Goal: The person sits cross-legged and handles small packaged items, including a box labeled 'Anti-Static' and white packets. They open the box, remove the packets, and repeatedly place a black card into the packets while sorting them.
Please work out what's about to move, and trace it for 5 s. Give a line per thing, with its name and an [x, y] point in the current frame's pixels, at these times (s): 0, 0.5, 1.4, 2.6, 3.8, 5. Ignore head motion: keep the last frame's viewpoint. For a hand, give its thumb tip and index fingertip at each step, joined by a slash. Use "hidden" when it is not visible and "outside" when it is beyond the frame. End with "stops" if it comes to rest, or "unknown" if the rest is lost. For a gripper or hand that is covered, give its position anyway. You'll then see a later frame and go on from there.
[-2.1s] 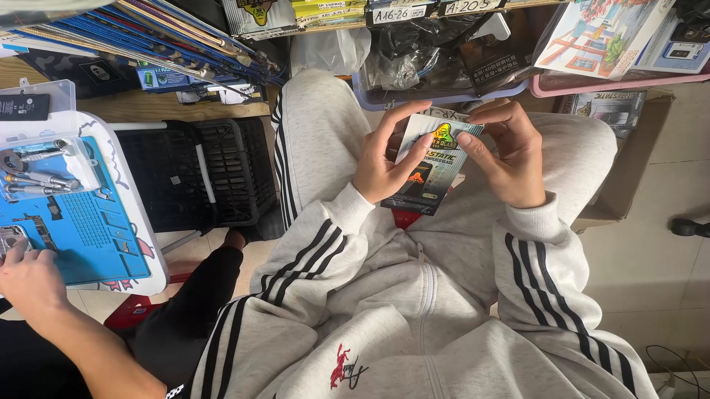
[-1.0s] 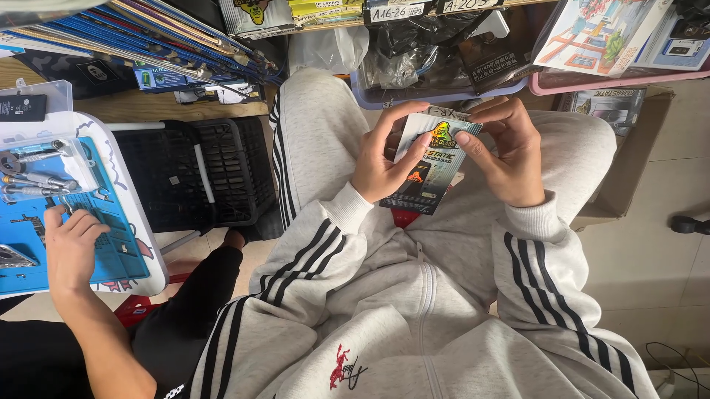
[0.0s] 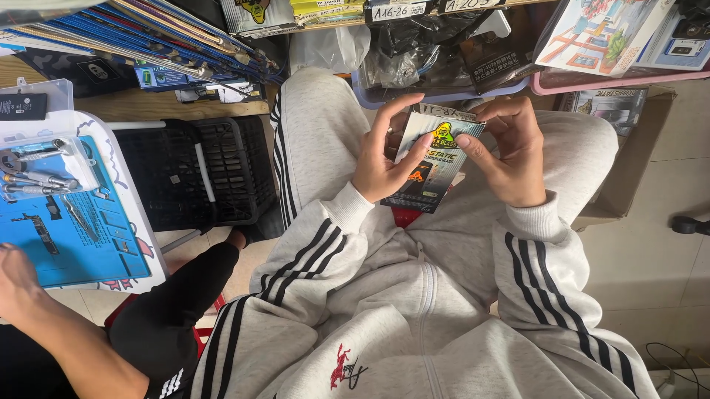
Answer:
teal Anti-Static screen protector box (XR-11): [430, 160] [430, 160] [431, 158] [448, 108] [465, 111] [480, 118]
left hand: [426, 136]/[417, 95] [428, 136]/[418, 96] [426, 136]/[416, 95] [411, 116]/[381, 70] [408, 123]/[402, 92] [419, 127]/[418, 107]
right hand: [460, 135]/[483, 119] [459, 136]/[478, 124] [461, 136]/[488, 112] [515, 101]/[539, 92] [514, 101]/[522, 101] [528, 95]/[527, 87]

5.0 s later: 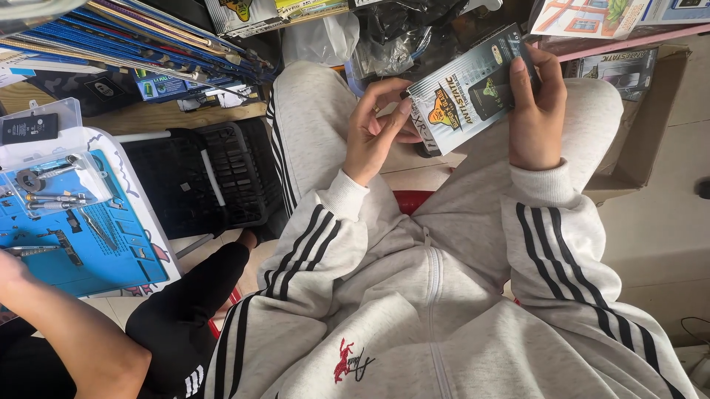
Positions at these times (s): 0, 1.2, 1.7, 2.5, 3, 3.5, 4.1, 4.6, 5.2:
teal Anti-Static screen protector box (XR-11): [473, 92] [707, 92] [599, 151] [615, 76] stops
silver Anti-Static screen protector box (13-13 Pro): [240, 9] [240, 9] [240, 9] [240, 9] [240, 9] [241, 17] [252, 122] [408, 113] [436, 105]
left hand: [409, 106]/[407, 86] [406, 96]/[414, 90] [404, 96]/[411, 89] [415, 101]/[418, 92] [256, 42]/[243, 5] [261, 73]/[261, 29] [243, 170]/[221, 154] [344, 101]/[357, 81] [371, 112]/[381, 90]
right hand: [519, 62]/[519, 54] [691, 105]/[684, 112] [604, 150]/[591, 156] [542, 114]/[535, 116] [597, 66]/[600, 57] [530, 47]/[527, 41] [448, 106]/[438, 93] [489, 73]/[455, 74] [526, 56]/[490, 67]

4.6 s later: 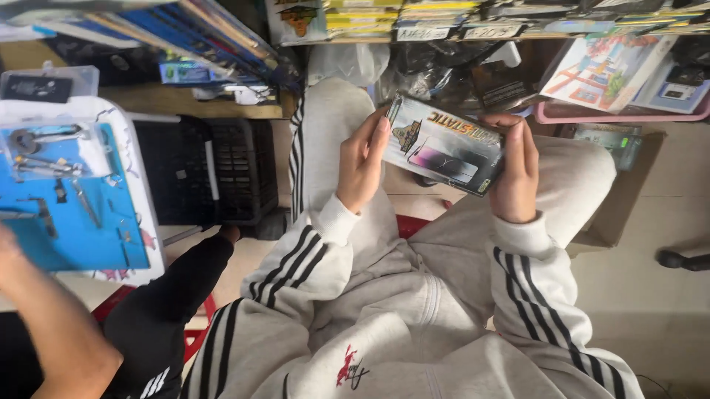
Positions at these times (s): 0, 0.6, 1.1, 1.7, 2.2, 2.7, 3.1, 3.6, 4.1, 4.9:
silver Anti-Static screen protector box (13-13 Pro): [443, 145] [468, 143] [468, 150] [460, 153] [456, 158] [464, 150] [466, 149] [464, 148] [453, 152] [436, 148]
left hand: [382, 123]/[395, 107] [404, 137]/[416, 119] [425, 179]/[416, 106] [399, 136]/[405, 114] [391, 128]/[393, 128] [405, 133]/[403, 111] [406, 130]/[403, 108] [406, 131]/[398, 108] [401, 130]/[390, 118] [377, 117]/[400, 93]
right hand: [521, 123]/[486, 118] [553, 115]/[517, 117] [547, 112]/[509, 120] [537, 115]/[504, 120] [532, 114]/[501, 121] [547, 122]/[511, 122] [550, 128]/[519, 125] [546, 125]/[516, 124] [529, 112]/[499, 123] [497, 124]/[487, 118]

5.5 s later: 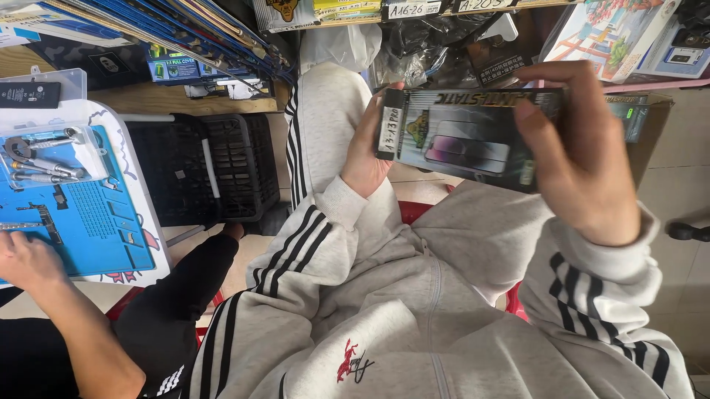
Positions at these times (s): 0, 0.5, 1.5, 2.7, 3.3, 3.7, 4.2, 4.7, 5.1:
silver Anti-Static screen protector box (13-13 Pro): [468, 135] [623, 133] [604, 203] [610, 181] stops
stack of white packets: hidden [431, 127] [435, 131] [449, 149] [442, 175] [442, 167] [436, 167] [444, 170] [438, 132]
left hand: [382, 96]/[401, 85] [386, 101]/[394, 92] [407, 109]/[408, 102] [407, 118]/[436, 126] [442, 157]/[474, 189] [461, 189]/[469, 168] [462, 192]/[464, 169] [475, 200]/[465, 181] [442, 160]/[434, 115]
right hand: [525, 104]/[520, 80] [674, 120]/[677, 98] [619, 226]/[606, 219] [486, 127]/[485, 106] [470, 145]/[471, 129] [517, 115]/[502, 136] [477, 135]/[485, 135] [513, 118]/[516, 121] [492, 120]/[488, 103]

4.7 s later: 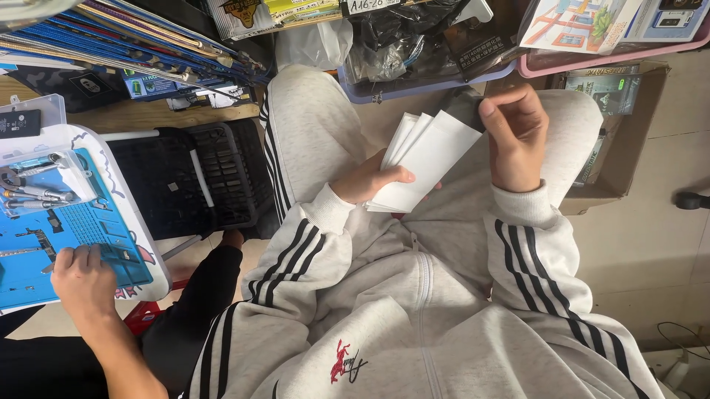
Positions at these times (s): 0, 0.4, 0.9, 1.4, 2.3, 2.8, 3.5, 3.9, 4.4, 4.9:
stack of white packets: [415, 163] [411, 124] [426, 145] [413, 148] [402, 129] [404, 128] [420, 135] stops
white paper sleeve: hidden hidden hidden [417, 157] [449, 125] [444, 123] [443, 139] stops
black Super X Glass screen protector: hidden hidden hidden hidden hidden hidden hidden hidden [485, 106] [498, 96]
left hand: [446, 192]/[440, 172] [419, 152]/[409, 106] [400, 125]/[409, 120] [395, 142]/[422, 142] [400, 120]/[399, 95] [400, 122]/[413, 111] [432, 158]/[427, 150] [430, 161]/[423, 155] [433, 162]/[427, 155] [430, 158]/[422, 158]
right hand: [485, 102]/[488, 105] [462, 106]/[458, 89] [454, 119]/[454, 87] [442, 126]/[440, 104] [494, 92]/[488, 82] [483, 97]/[484, 83] [477, 99]/[479, 101] [474, 98]/[482, 97] [474, 102]/[480, 98] [507, 91]/[508, 92]

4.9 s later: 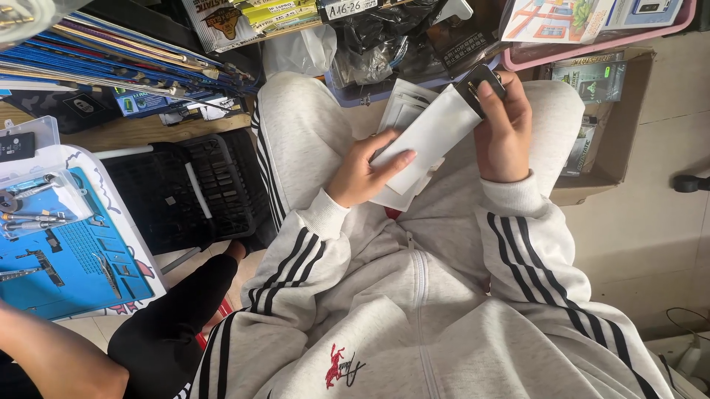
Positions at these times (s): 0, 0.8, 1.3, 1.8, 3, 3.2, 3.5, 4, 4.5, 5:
stack of white packets: [405, 139] [384, 135] [404, 155] [389, 143] [399, 147] [403, 151] [398, 146] [401, 149] [387, 140] [396, 147]
white paper sleeve: [424, 140] [405, 118] [412, 139] [385, 117] [403, 128] [407, 134] [398, 124] [405, 128] [379, 113] [397, 125]
black Super X Glass screen protector: [477, 91] [532, 73] [445, 108] [417, 83] [439, 100] [439, 108] [436, 96] [442, 103] [415, 75] [431, 96]
left hand: [413, 156]/[406, 157] [386, 126]/[393, 126] [400, 155]/[405, 164] [382, 129]/[391, 141] [398, 146]/[388, 164] [402, 150]/[379, 168] [391, 145]/[398, 150] [395, 152]/[403, 157] [379, 131]/[393, 136] [393, 140]/[378, 161]
right hand: [485, 86]/[486, 86] [565, 87]/[583, 79] [472, 93]/[488, 55] [433, 132]/[392, 111] [474, 101]/[427, 91] [490, 92]/[486, 43] [429, 135]/[401, 122] [489, 97]/[473, 59] [425, 143]/[394, 126] [483, 100]/[484, 52]

